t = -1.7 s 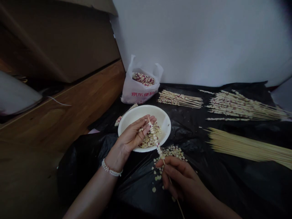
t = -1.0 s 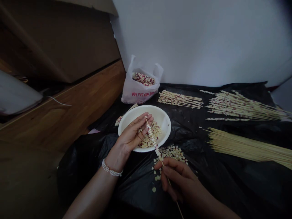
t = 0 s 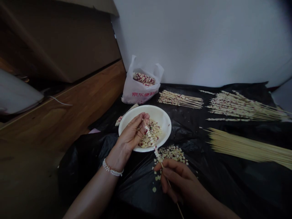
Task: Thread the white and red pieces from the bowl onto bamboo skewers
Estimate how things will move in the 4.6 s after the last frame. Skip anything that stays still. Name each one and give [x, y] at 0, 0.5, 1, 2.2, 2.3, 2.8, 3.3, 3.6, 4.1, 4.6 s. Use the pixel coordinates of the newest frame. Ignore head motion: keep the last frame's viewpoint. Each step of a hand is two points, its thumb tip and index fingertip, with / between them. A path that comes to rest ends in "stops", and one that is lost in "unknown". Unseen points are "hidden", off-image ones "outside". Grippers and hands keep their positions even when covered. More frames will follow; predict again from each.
left hand: [142, 118]/[143, 112] [146, 122]/[145, 112] [144, 119]/[144, 111] [146, 121]/[146, 112] [146, 122]/[146, 113] [148, 122]/[147, 114] [146, 118]/[149, 115] [147, 121]/[148, 116] [150, 123]/[151, 119] [144, 131]/[145, 114]

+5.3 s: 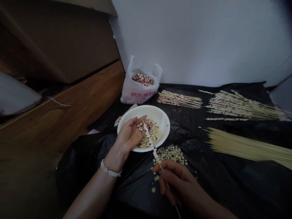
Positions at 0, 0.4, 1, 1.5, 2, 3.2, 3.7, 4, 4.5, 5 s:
left hand: [140, 119]/[147, 115] [142, 121]/[145, 114] [144, 125]/[144, 114] [145, 121]/[146, 114] [147, 123]/[148, 115] [149, 122]/[152, 118] [147, 124]/[150, 115] [145, 119]/[148, 113] [146, 121]/[148, 114] [147, 122]/[149, 116]
right hand: [158, 169]/[153, 174] [159, 168]/[153, 172] [159, 169]/[153, 172] [159, 168]/[153, 171] [159, 167]/[154, 171] [161, 165]/[156, 168] [160, 166]/[155, 169] stops

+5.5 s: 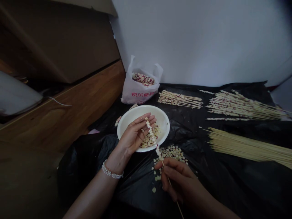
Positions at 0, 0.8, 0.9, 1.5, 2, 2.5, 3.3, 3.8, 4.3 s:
left hand: [148, 121]/[150, 114] [147, 119]/[150, 117] [147, 120]/[150, 117] [147, 130]/[148, 115] [141, 120]/[147, 115] [143, 119]/[145, 113] stops

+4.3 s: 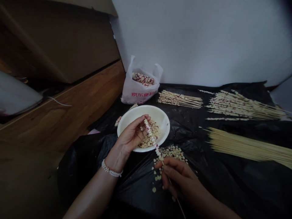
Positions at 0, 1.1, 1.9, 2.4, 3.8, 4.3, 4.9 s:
bamboo skewer threaded with white and red pieces: [160, 156] [156, 144] [158, 136] [157, 136] [156, 145] [165, 142] [148, 153]
left hand: [145, 118]/[146, 114] [150, 122]/[152, 121] [151, 119]/[158, 126] [153, 119]/[161, 124] [149, 118]/[153, 125] [155, 121]/[172, 130] [128, 111]/[131, 116]
right hand: [160, 166]/[155, 170] [160, 161]/[156, 167] [162, 158]/[158, 165] [161, 160]/[158, 167] [161, 162]/[158, 171] [167, 154]/[163, 162] [154, 171]/[152, 183]

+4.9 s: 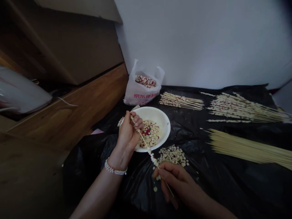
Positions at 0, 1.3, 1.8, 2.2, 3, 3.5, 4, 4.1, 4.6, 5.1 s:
bamboo skewer threaded with white and red pieces: [150, 152] [155, 151] [159, 146] [160, 146] [162, 144] [163, 144] [160, 148] [161, 148] [161, 149] [166, 143]
left hand: [131, 111]/[134, 116] [139, 112]/[141, 118] [148, 115]/[152, 122] [151, 116]/[156, 125] [149, 115]/[158, 118] [153, 118]/[162, 123] [151, 117]/[154, 127] [152, 117]/[155, 128] [153, 117]/[157, 129] [160, 122]/[167, 131]
right hand: [156, 169]/[153, 181] [160, 165]/[161, 181] [163, 159]/[162, 170] [163, 158]/[162, 170] [166, 156]/[167, 167] [166, 154]/[167, 167] [163, 157]/[164, 170] [163, 157]/[164, 170] [162, 158]/[162, 170] [167, 151]/[168, 164]

